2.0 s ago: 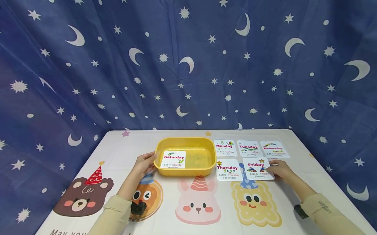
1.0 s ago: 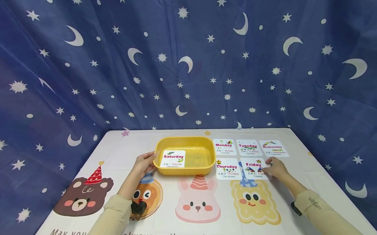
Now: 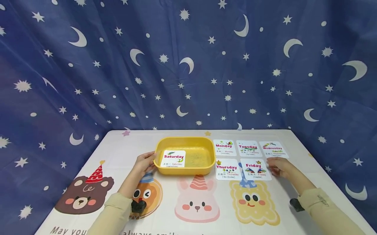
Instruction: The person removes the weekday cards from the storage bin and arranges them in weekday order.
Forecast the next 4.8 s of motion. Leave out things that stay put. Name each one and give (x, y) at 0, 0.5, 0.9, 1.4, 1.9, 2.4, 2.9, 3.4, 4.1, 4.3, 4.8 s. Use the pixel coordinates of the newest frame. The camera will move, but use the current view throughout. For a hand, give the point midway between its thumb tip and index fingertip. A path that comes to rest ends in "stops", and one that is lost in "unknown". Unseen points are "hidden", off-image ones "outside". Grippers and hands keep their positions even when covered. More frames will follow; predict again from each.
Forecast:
right hand: (267, 162) (257, 157) (240, 152) (222, 152) (207, 150) (195, 151) (189, 155) (184, 153) stops

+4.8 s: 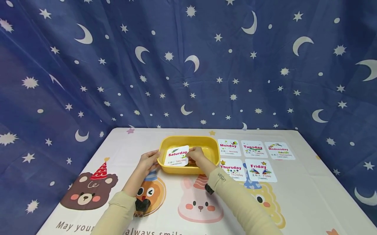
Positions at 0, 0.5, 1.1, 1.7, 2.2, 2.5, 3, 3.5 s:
white Saturday card: (177, 156) (182, 155) (183, 153) (189, 151) (193, 153) (198, 157) (211, 163) (232, 169)
right hand: (186, 154) (191, 153) (192, 151) (198, 147) (203, 149) (208, 154) (220, 159) (240, 166)

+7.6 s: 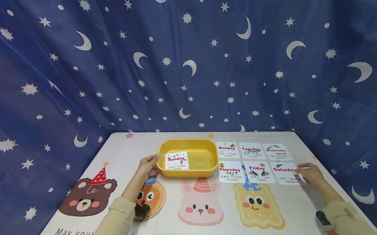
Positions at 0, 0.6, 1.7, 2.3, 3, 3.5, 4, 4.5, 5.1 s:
right hand: (297, 168) (279, 162) (238, 153) (217, 150) (198, 153) (193, 155) (188, 156) (186, 157) (182, 158)

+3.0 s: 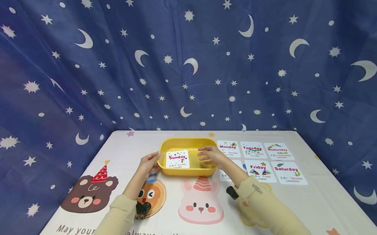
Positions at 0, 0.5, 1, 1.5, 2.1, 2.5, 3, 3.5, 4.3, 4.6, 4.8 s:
white Sunday card: (177, 159) (177, 159) (177, 159) (176, 159) (176, 158) (177, 158) (178, 157) (182, 153) (193, 150) (198, 151) (200, 152)
right hand: (199, 151) (194, 153) (189, 155) (187, 155) (183, 157) (184, 157) (186, 155) (192, 152) (204, 149) (209, 150) (212, 151)

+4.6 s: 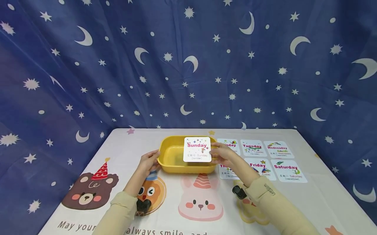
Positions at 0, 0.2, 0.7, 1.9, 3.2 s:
white Sunday card: (197, 149) (200, 150) (210, 159) (236, 191) (237, 195)
right hand: (209, 148) (211, 149) (221, 158) (245, 189) (242, 188)

